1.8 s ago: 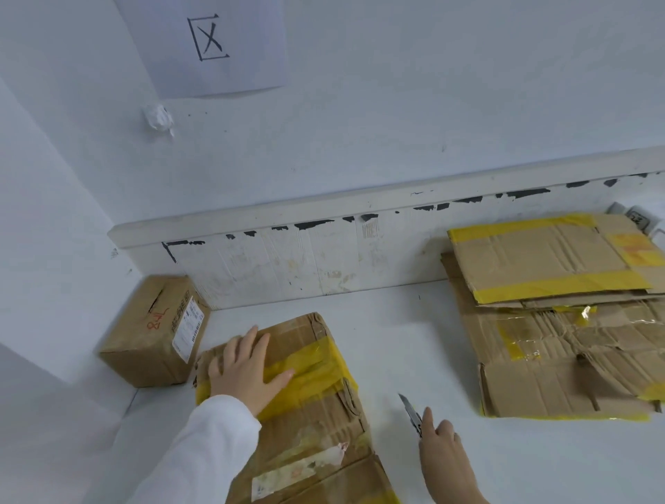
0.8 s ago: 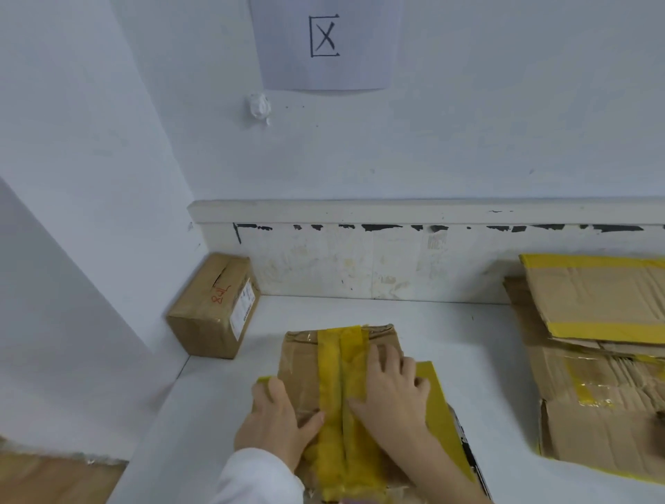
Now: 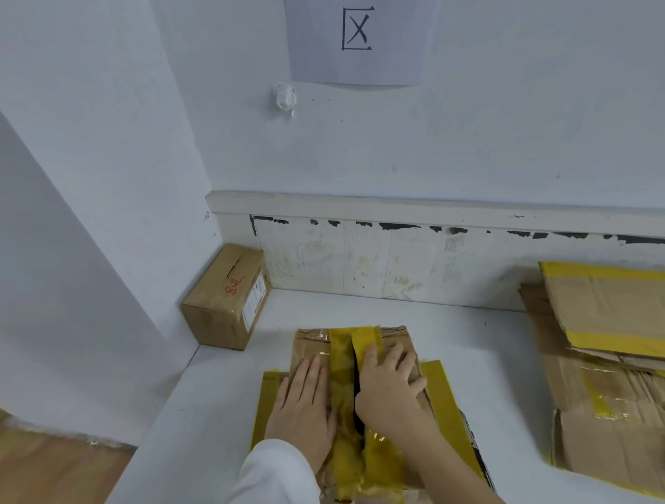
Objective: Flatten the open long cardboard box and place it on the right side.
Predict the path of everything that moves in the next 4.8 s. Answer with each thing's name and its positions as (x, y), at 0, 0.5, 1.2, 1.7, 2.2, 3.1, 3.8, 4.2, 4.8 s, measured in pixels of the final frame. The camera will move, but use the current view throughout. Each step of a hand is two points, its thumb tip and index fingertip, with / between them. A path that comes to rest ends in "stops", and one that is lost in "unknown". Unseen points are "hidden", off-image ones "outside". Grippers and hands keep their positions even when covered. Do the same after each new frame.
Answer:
long cardboard box with yellow tape: (356, 418) (379, 423) (383, 427) (368, 437) (343, 436) (337, 422) (336, 420) (338, 423) (338, 428)
black utility knife: (476, 453) (476, 453) (476, 453) (476, 453) (473, 461) (379, 332) (385, 341) (401, 352) (460, 410)
left hand: (343, 400)/(325, 348) (360, 410)/(321, 350) (328, 379)/(313, 339) (331, 387)/(319, 334) (315, 384)/(322, 338) (323, 446)/(314, 385) (335, 393)/(322, 340) (340, 396)/(324, 341) (340, 391)/(322, 343)
right hand: (373, 388)/(374, 341) (448, 373)/(435, 354) (446, 359)/(436, 342) (490, 401)/(468, 432) (453, 450)/(469, 457) (379, 324)/(381, 329) (388, 337)/(388, 350) (402, 349)/(396, 355) (469, 424)/(464, 395)

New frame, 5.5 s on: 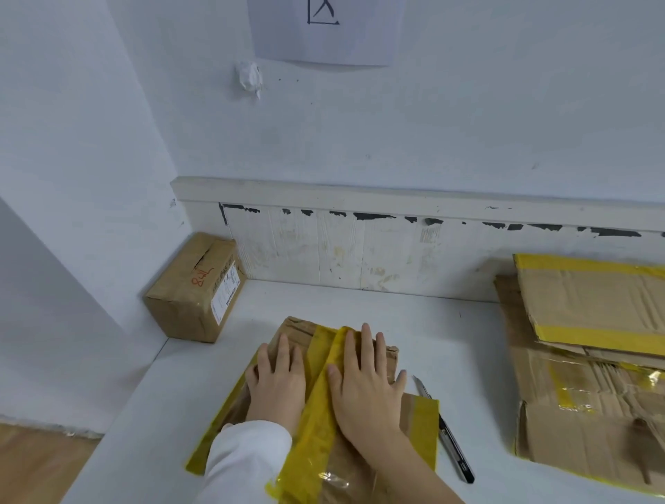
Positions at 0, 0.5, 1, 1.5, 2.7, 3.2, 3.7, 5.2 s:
long cardboard box with yellow tape: (320, 416) (321, 413) (319, 414) (312, 411) stops
black utility knife: (447, 434) (447, 434) (447, 434) (434, 408) (366, 337) (363, 346) (355, 348) (391, 377)
left hand: (298, 376)/(295, 335) (294, 363)/(297, 330) (296, 380)/(299, 334) (308, 366)/(284, 382) (307, 373)/(299, 373) (304, 371)/(292, 387) (303, 365)/(296, 380) (307, 383)/(292, 396)
right hand: (331, 360)/(352, 326) (326, 375)/(347, 333) (334, 380)/(354, 356) (427, 403)/(442, 394) (363, 331)/(379, 349) (363, 342)/(380, 352) (376, 346)/(371, 352) (389, 370)/(405, 378)

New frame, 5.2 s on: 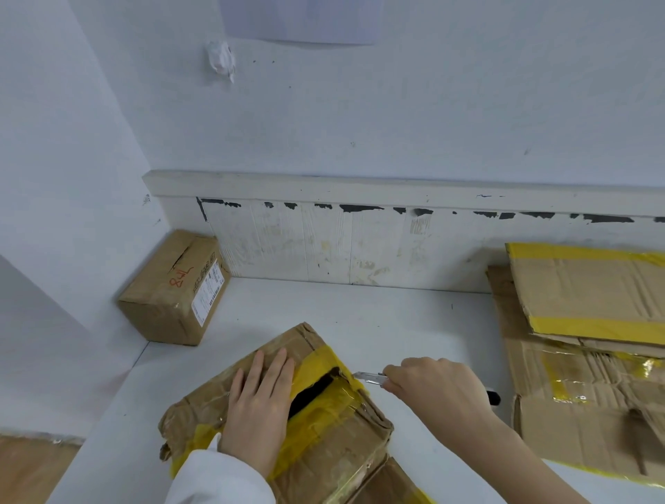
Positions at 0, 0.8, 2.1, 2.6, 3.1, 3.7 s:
long cardboard box with yellow tape: (295, 418) (300, 422) (310, 428) (316, 431) (306, 431) (320, 402)
black utility knife: (380, 379) (408, 395) hidden (448, 474) hidden hidden
left hand: (293, 388)/(278, 401) (291, 356)/(292, 322) (205, 380)/(222, 368) (276, 482)/(251, 416) (124, 366)/(167, 272) (278, 503)/(303, 389)
right hand: (379, 371)/(396, 378) (426, 420)/(417, 378) (446, 409)/(424, 338) (369, 365)/(372, 333) (353, 357)/(347, 316) (346, 292)/(367, 309)

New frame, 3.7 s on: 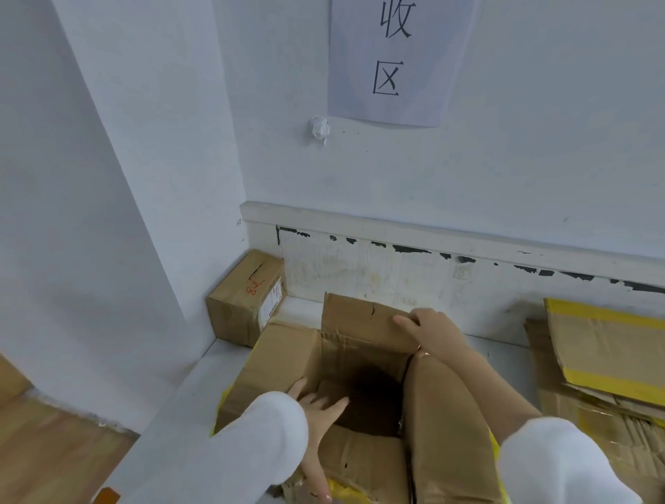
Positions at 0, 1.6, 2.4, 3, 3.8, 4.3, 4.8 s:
long cardboard box with yellow tape: (364, 405) hidden (370, 376) (624, 402) (641, 405) (634, 418) (645, 437)

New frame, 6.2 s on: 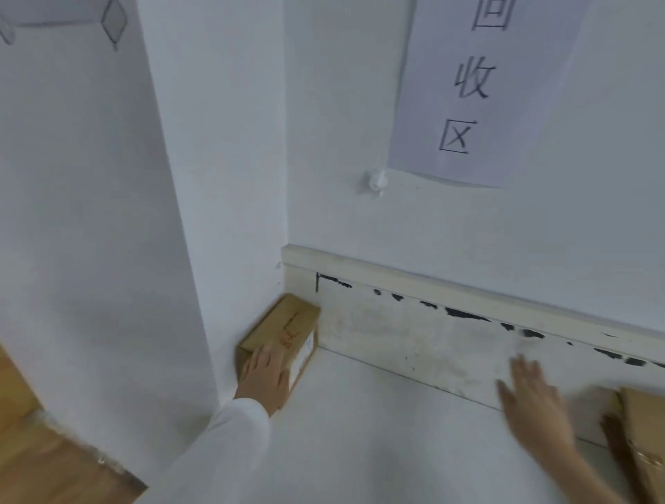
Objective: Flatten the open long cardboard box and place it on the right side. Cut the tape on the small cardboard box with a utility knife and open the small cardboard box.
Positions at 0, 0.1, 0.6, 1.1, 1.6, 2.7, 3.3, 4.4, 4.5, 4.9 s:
black utility knife: outside outside outside outside outside (388, 427) (369, 418) (434, 488) (443, 496) outside
small cardboard box with red writing: (283, 343) (278, 342) (283, 347) (352, 483) (356, 501) (381, 488) (385, 483) (395, 483) stops
left hand: (285, 363)/(280, 338) (265, 345)/(264, 325) (292, 355)/(281, 340) (368, 468)/(319, 400) (344, 439)/(333, 405) (346, 431)/(334, 427) (336, 418)/(332, 429) (355, 405)/(352, 409) stops
right hand: (501, 367)/(520, 353) (409, 366)/(426, 351) (300, 359)/(305, 351) outside/(379, 492) outside (391, 418)/(397, 421) (399, 418)/(392, 433) (470, 480)/(457, 486) (485, 488)/(476, 502) outside

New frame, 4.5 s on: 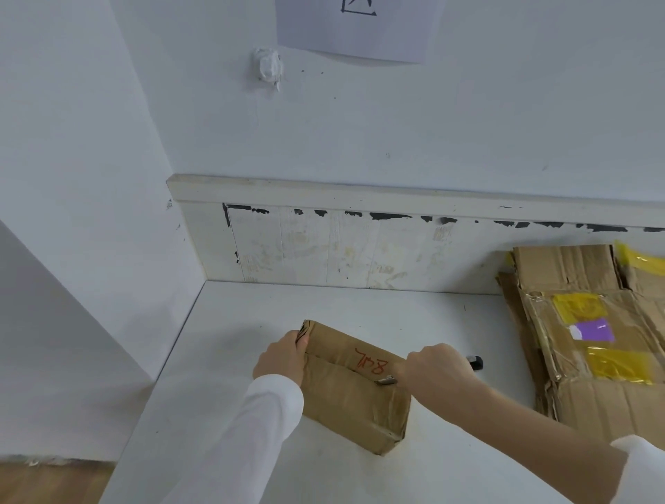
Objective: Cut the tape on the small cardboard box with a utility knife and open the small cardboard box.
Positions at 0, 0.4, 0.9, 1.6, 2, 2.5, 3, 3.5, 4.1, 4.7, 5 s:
black utility knife: (393, 380) (425, 391) (455, 401) (440, 358) (436, 356) (438, 375) (466, 388) (382, 378) (444, 360) (428, 383) (426, 397)
small cardboard box with red writing: (351, 387) (351, 384) (351, 385) (353, 386) (352, 387) (352, 389) (349, 384) (346, 425) (342, 410) stops
left hand: (299, 330)/(296, 335) (298, 328)/(295, 337) (360, 357)/(373, 331) (353, 357)/(348, 329) (353, 358)/(349, 330) (353, 357)/(349, 331) (353, 352)/(337, 331) (327, 388)/(314, 337) (376, 420)/(340, 355) (365, 407)/(328, 412) (368, 404)/(334, 391)
right hand: (426, 362)/(420, 376) (438, 380)/(434, 378) (468, 408)/(426, 374) (447, 367)/(441, 373) (451, 371)/(438, 367) (442, 379)/(444, 388) (448, 390)/(450, 408) (348, 396)/(364, 375) (439, 351)/(434, 355) (429, 378)/(434, 399) (422, 391)/(429, 418)

